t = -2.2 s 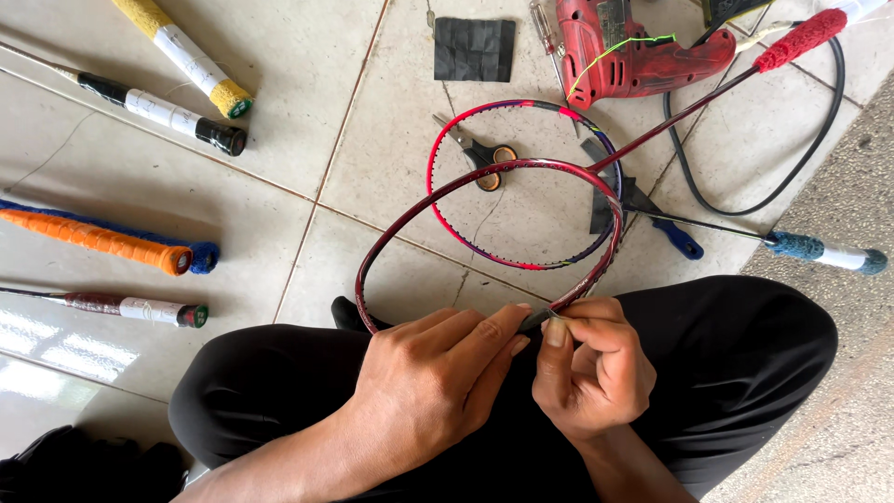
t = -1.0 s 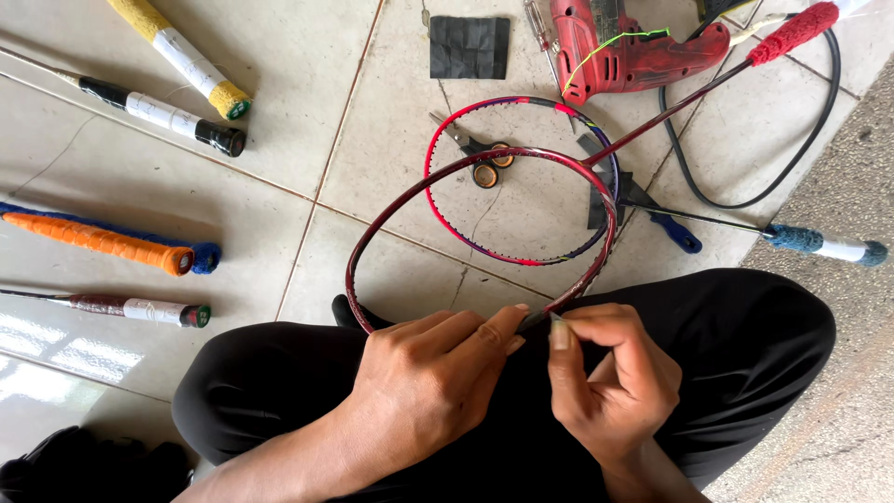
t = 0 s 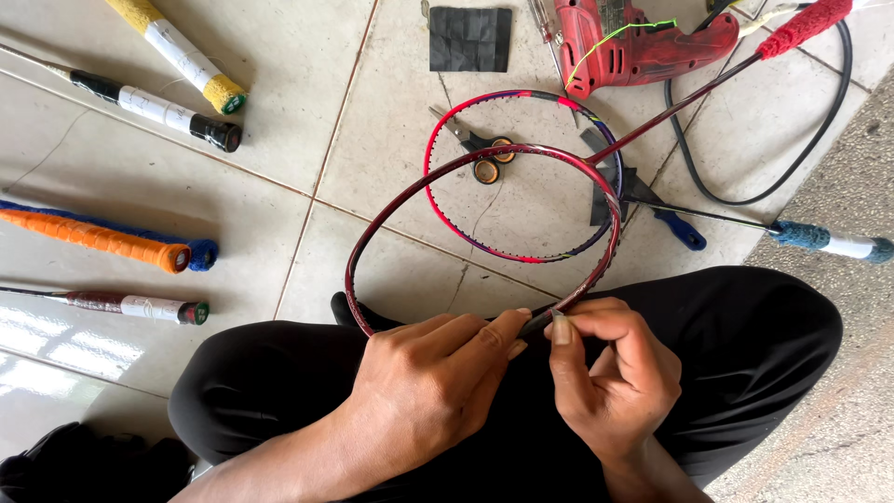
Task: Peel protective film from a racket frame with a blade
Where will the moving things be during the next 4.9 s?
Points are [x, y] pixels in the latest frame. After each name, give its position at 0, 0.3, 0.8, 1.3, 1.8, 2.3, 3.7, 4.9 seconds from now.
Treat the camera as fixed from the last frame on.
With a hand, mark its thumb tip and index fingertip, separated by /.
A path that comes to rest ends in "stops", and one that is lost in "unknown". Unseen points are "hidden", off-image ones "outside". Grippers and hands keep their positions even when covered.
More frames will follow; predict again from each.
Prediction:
dark red badminton racket with red grip: [588, 162] [589, 162] [591, 175] [605, 183] [611, 192] [598, 188] [685, 380] [753, 365]
small thin metal blade: [556, 313] [556, 310] [606, 303] [571, 299] [536, 282] [531, 292] [643, 307] [722, 280]
left hand: [515, 345]/[524, 313] [513, 344]/[523, 314] [493, 335]/[529, 277] [498, 325]/[511, 274] [496, 326]/[511, 270] [499, 333]/[516, 283] [435, 311]/[457, 284] [410, 352]/[423, 324]
right hand: [564, 318]/[570, 334] [566, 315]/[569, 332] [611, 311]/[619, 316] [579, 306]/[575, 309] [545, 290]/[550, 300] [538, 301]/[545, 320] [650, 311]/[666, 318] [743, 295]/[747, 301]

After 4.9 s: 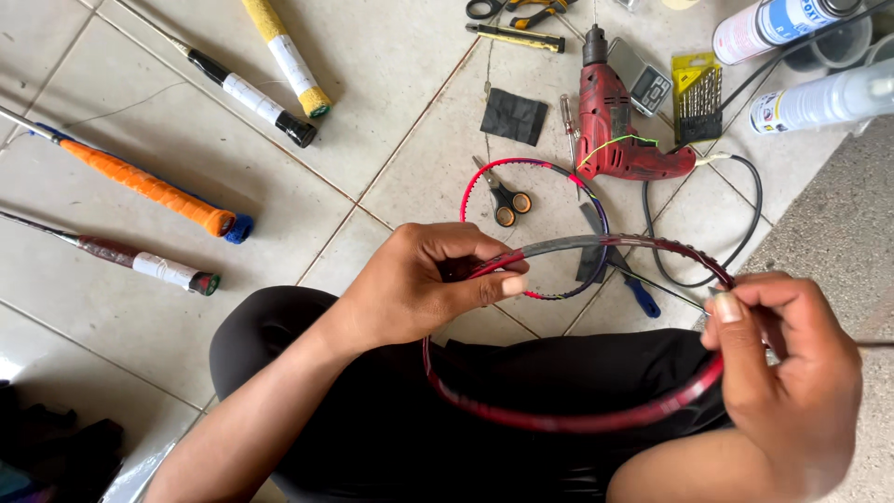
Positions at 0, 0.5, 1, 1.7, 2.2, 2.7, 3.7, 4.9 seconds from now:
dark red badminton racket with red grip: [747, 321] [713, 254] [710, 242] [716, 239] [678, 269] [482, 227] [680, 133] [661, 102]
small thin metal blade: [715, 291] [751, 216] [756, 228] hidden hidden [778, 222] hidden [610, 285]
left hand: [521, 289]/[523, 278] [550, 358]/[545, 334] [561, 391]/[541, 355] [572, 375]/[548, 352] [517, 356]/[469, 348] [198, 380]/[203, 390] [621, 300]/[570, 312] [605, 290]/[564, 303]
right hand: [729, 300]/[730, 306] [750, 226]/[744, 241] [751, 236]/[745, 247] [744, 231]/[744, 228] [688, 242]/[666, 244] [768, 232]/[770, 249] [784, 309]/[769, 299] [631, 288]/[641, 274]

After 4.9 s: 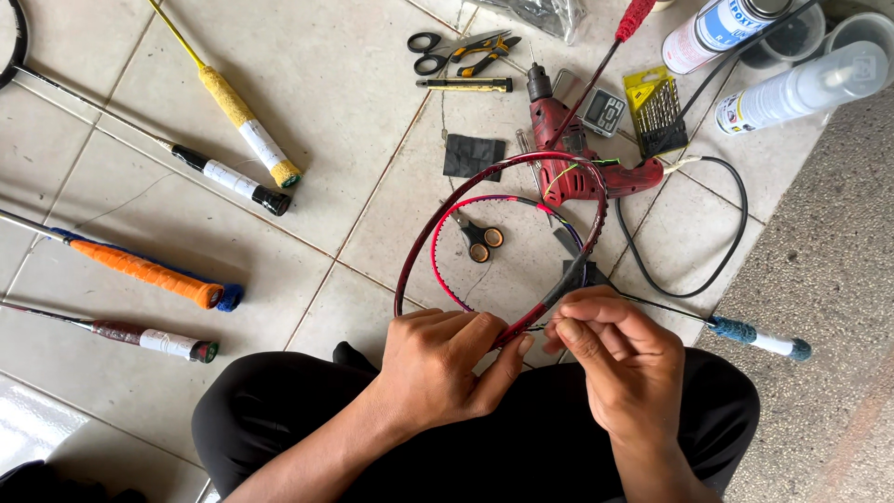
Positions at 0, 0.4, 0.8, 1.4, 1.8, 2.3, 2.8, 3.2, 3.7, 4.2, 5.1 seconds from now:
small thin metal blade: [542, 327] [532, 331] [529, 330] [539, 326] [544, 325] [546, 328] [540, 335] [539, 335] [533, 335] [533, 356] [537, 359]
left hand: [524, 338]/[487, 354] [524, 338]/[488, 356] [521, 345]/[493, 360] [521, 346]/[495, 363] [520, 348]/[494, 366] [521, 348]/[484, 368] [517, 345]/[479, 367] [520, 348]/[485, 368] [522, 350]/[481, 367] [529, 357]/[486, 373] [535, 361]/[489, 377]
right hand: [563, 329]/[570, 313] [544, 331]/[543, 338] [546, 338]/[548, 350] [551, 333]/[557, 351] [558, 334]/[564, 349] [559, 338]/[556, 346] [556, 341]/[547, 344] [554, 342]/[557, 355] [550, 339]/[557, 358] [547, 356]/[554, 377] [553, 362]/[553, 379]

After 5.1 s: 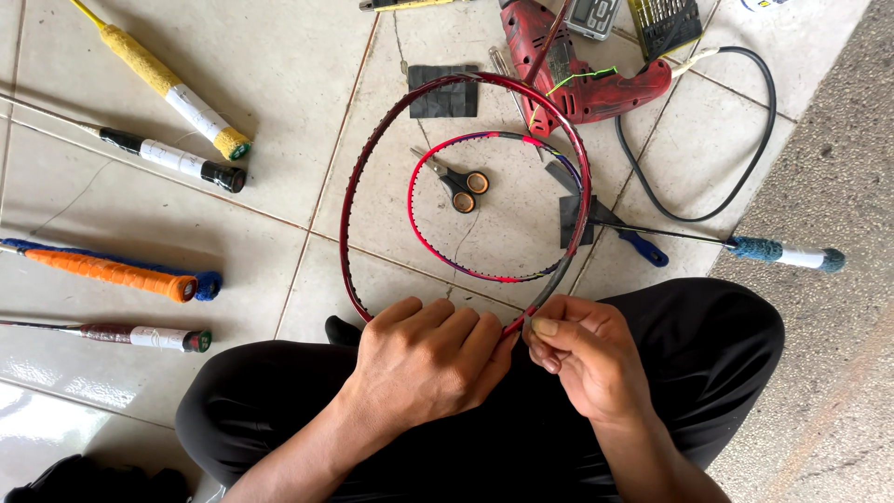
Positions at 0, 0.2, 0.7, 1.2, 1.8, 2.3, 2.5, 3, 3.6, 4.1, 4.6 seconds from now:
dark red badminton racket with red grip: [524, 87] [523, 88] [525, 92] [523, 92] [520, 94] [513, 98] [511, 93] [497, 101] [500, 69] [471, 85] [465, 96]
small thin metal blade: [527, 320] [528, 320] [535, 316] [534, 319] [583, 308] [540, 291] [532, 279] [531, 276] [503, 278] [461, 263] [450, 289]
left hand: [518, 331]/[468, 354] [519, 332]/[469, 355] [521, 336]/[472, 358] [520, 337]/[472, 359] [518, 340]/[533, 290] [459, 352]/[522, 323] [442, 332]/[440, 235] [454, 342]/[447, 238] [451, 332]/[461, 259] [450, 325]/[457, 250] [450, 330]/[459, 251]
right hand: [545, 321]/[547, 339] [544, 323]/[549, 339] [549, 320]/[557, 340] [547, 323]/[554, 341] [591, 316]/[582, 326] [550, 296]/[564, 302] [534, 284]/[549, 260] [532, 283]/[525, 289] [514, 290]/[491, 269] [478, 278]/[477, 267] [472, 287]/[471, 283]

